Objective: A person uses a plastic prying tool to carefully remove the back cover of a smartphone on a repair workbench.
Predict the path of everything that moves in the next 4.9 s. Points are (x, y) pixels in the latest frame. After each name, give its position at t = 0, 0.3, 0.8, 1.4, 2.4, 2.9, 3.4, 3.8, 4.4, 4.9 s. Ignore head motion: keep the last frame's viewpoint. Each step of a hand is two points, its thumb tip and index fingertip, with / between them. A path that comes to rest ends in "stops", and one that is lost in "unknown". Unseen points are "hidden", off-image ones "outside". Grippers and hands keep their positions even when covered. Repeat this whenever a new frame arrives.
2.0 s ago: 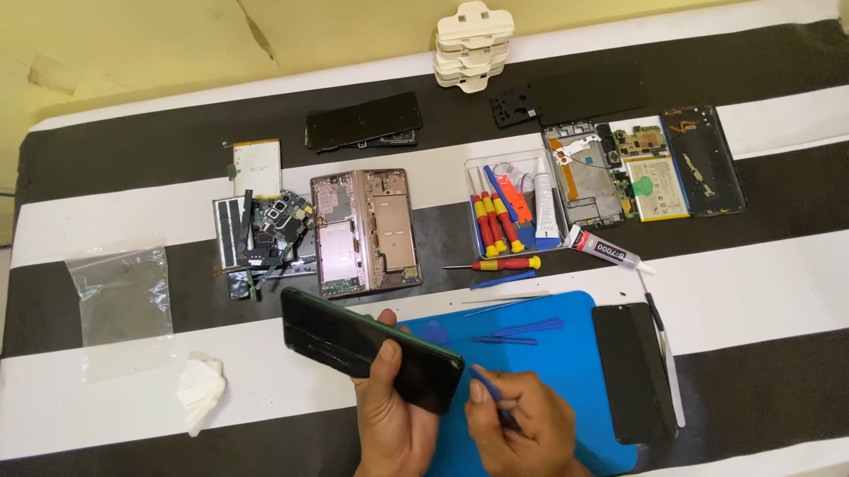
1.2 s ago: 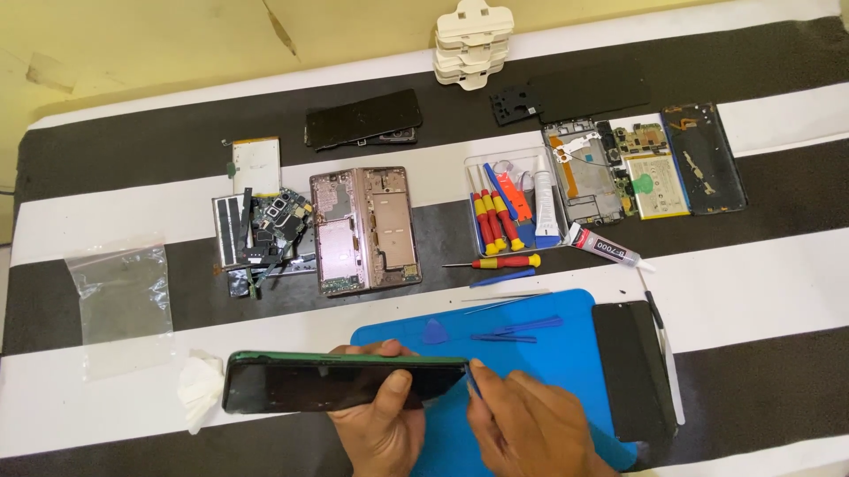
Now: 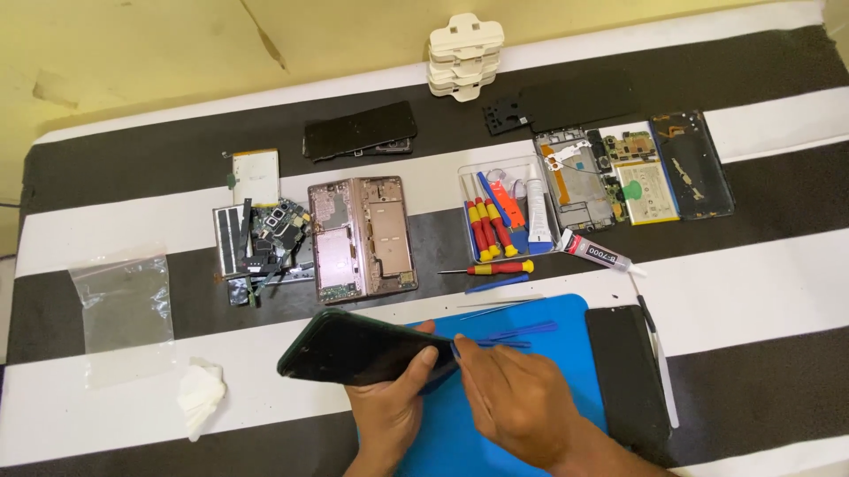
green-edged black smartphone: (369, 351) (376, 342) (381, 327) (403, 329) (416, 335) (423, 335) (428, 333) (424, 347) (425, 360) (424, 363)
left hand: (433, 351)/(420, 330) (441, 340)/(431, 321) (435, 334)/(408, 306) (456, 339)/(443, 316) (424, 330)/(423, 327) (425, 327)/(429, 320) (406, 325)/(432, 317) (391, 320)/(401, 311) (406, 338)/(408, 332) (402, 335)/(407, 328)
right hand: (457, 362)/(458, 339) (456, 352)/(457, 333) (457, 350)/(461, 339) (461, 337)/(460, 335) (454, 337)/(457, 332) (455, 335)/(456, 339) (455, 331)/(452, 330) (446, 342)/(442, 331) (449, 355)/(448, 340) (448, 355)/(449, 340)

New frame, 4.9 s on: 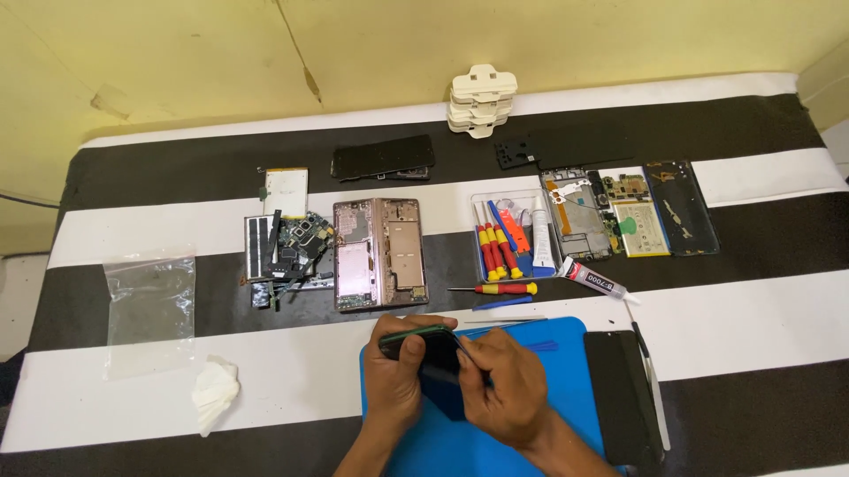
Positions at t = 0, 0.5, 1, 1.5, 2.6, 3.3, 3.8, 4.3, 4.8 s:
green-edged black smartphone: (436, 366) (444, 368) (444, 359) (451, 358) (450, 369) (456, 378) (455, 391) (454, 394) (455, 399)
left hand: (419, 337)/(421, 334) (435, 343)/(434, 342) (461, 354)/(460, 338) (477, 360)/(465, 339) (425, 382)/(461, 340) (433, 304)/(498, 322) (442, 307)/(498, 321) (440, 309)/(497, 324) (438, 313)/(489, 324)
right hand: (460, 358)/(461, 344) (468, 351)/(467, 340) (481, 353)/(477, 340) (495, 344)/(486, 338) (492, 338)/(479, 336) (505, 318)/(485, 319) (491, 330)/(471, 330) (483, 327)/(464, 326) (475, 321)/(452, 319)

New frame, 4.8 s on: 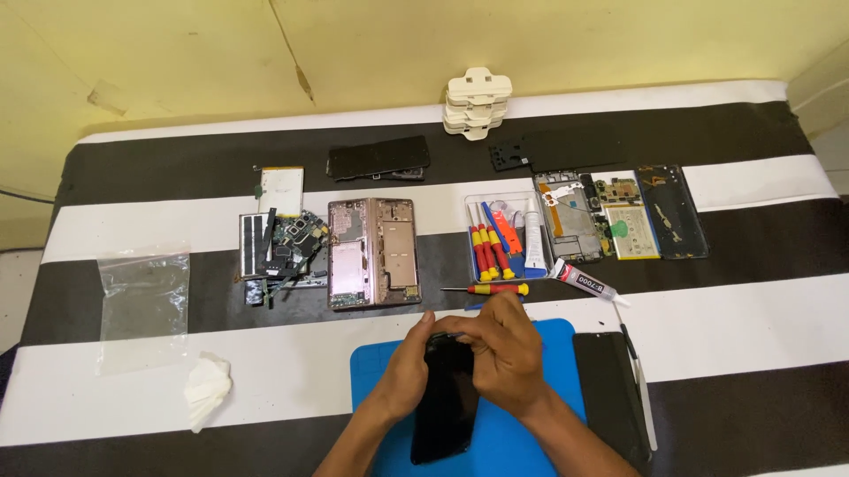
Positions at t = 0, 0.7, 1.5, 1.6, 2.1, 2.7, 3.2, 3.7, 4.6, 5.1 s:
green-edged black smartphone: (446, 397) (451, 400) (449, 400) (450, 403) (448, 403) (443, 408) (442, 406) (448, 410) (449, 377) (446, 379)
blue triangular pick: hidden hidden hidden hidden hidden hidden hidden (444, 349) (475, 370) (454, 368)
left hand: (430, 312)/(480, 324) (433, 315)/(484, 333) (422, 315)/(464, 312) (426, 318)/(474, 313) (428, 320)/(475, 314) (425, 319)/(470, 349) (425, 319)/(479, 350) (426, 326)/(478, 337) (428, 361)/(481, 362) (432, 364)/(475, 355)
right hand: (466, 320)/(443, 318) (468, 328)/(441, 322) (471, 325)/(439, 314) (475, 327)/(437, 318) (457, 329)/(433, 319) (444, 354)/(435, 340) (460, 351)/(444, 341) (453, 338)/(433, 344) (488, 362)/(481, 364) (478, 372)/(468, 373)

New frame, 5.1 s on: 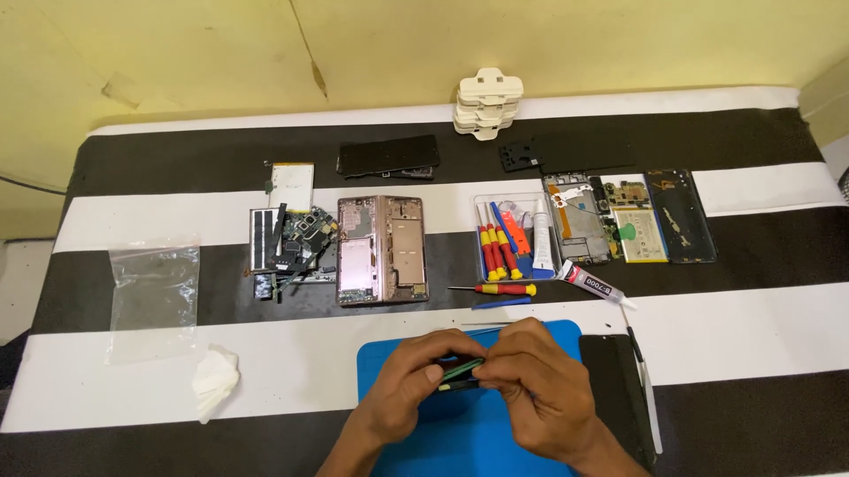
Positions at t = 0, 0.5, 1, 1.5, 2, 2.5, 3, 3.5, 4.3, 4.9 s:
green-edged black smartphone: (456, 379) (429, 381) (411, 376) (428, 358) (432, 361) (432, 362) (441, 360) (432, 361) (425, 368) (422, 368)
blue triangular pick: (465, 369) (443, 367) (459, 397) (479, 410) (470, 401) (480, 405) (492, 405) (525, 411) (523, 386) (523, 386)
metal tweezers: (486, 327) (486, 327) (486, 327) (486, 327) (486, 327) (486, 327) (486, 327) (486, 327) (499, 336) (495, 412)
left hand: (443, 363)/(484, 356) (452, 394)/(434, 352) (382, 336)/(354, 315) (400, 334)/(373, 317) (408, 342)/(377, 323) (410, 342)/(381, 322) (418, 336)/(387, 316) (396, 333)/(370, 316) (389, 335)/(370, 318) (385, 341)/(362, 327)
right hand: (488, 373)/(478, 373) (449, 365)/(449, 362) (459, 399)/(468, 394) (472, 411)/(484, 412) (464, 410)/(472, 413) (477, 412)/(483, 410) (491, 412)/(502, 432) (521, 419)/(524, 416) (518, 348)/(516, 327) (502, 442)/(512, 426)

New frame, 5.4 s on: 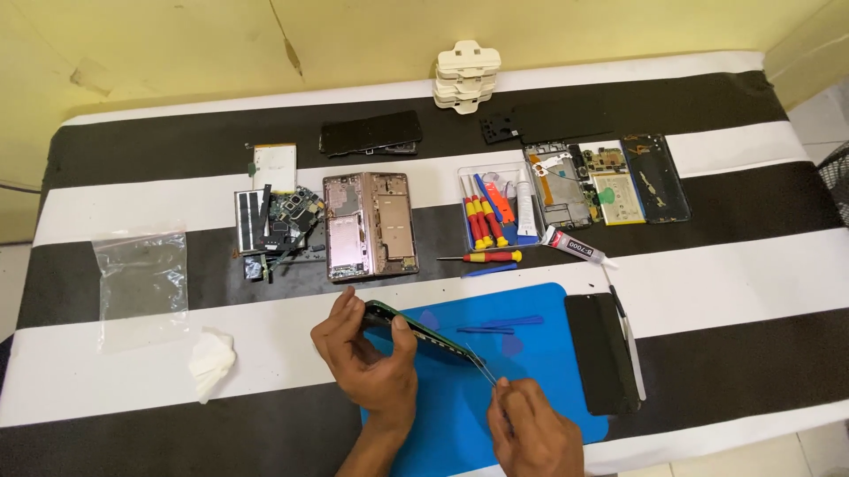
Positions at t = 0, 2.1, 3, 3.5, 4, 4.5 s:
green-edged black smartphone: (424, 337) (415, 345) (403, 329) stops
metal tweezers: (490, 378) (487, 432) (477, 287) stops
thin blue pry stick: (486, 331) (486, 331) (486, 331) (486, 331) (486, 331) (486, 350)
blue plastic pry tool: (513, 322) (513, 322) (503, 313) (504, 311) (496, 303) (498, 304)
left hand: (394, 320)/(362, 306) (369, 305)/(362, 290) (371, 310)/(352, 299) (368, 307)/(351, 299) (363, 308)/(344, 300) (360, 307)/(340, 301)
right hand: (490, 395)/(499, 407) (493, 459)/(500, 461) (513, 327)/(510, 318) (529, 302)/(531, 282) (500, 312)/(497, 294) (504, 373)/(499, 356)

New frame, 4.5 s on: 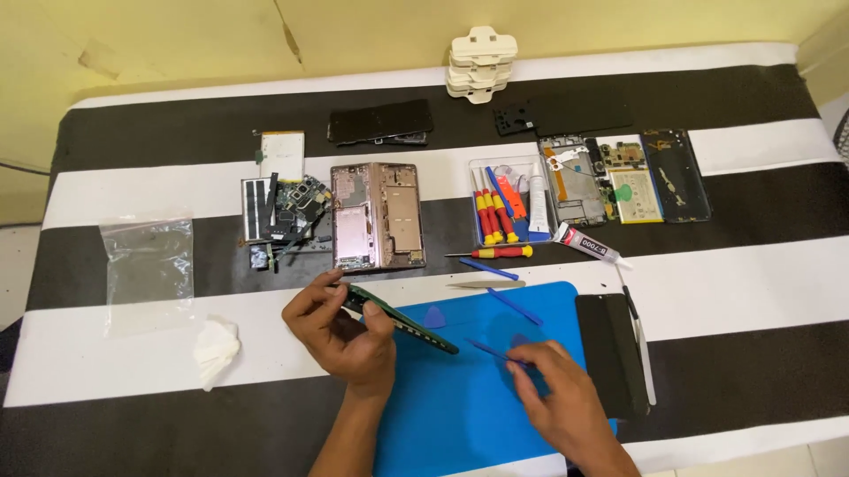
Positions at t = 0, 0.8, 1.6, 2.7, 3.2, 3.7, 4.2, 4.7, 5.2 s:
green-edged black smartphone: (405, 322) (401, 326) (405, 319) (409, 316) (405, 311) (404, 307) (406, 304) (402, 306) (407, 314)
thin blue pry stick: (495, 352) (451, 371) (483, 333) (479, 328) (478, 309) (481, 311) (486, 342) (468, 349) (471, 331)
left hand: (365, 302)/(346, 295) (374, 318)/(352, 311) (370, 297)/(350, 292) (378, 296)/(357, 288) (367, 291)/(347, 286) (367, 285)/(346, 281) (373, 286)/(353, 280) (369, 293)/(342, 290) (374, 303)/(350, 299)
right hand: (510, 372)/(506, 355) (452, 398)/(468, 415) (508, 327)/(492, 324) (469, 334)/(474, 330) (466, 317)/(470, 311) (473, 316)/(477, 312) (482, 339)/(479, 337) (471, 356)/(475, 365) (486, 329)/(477, 335)

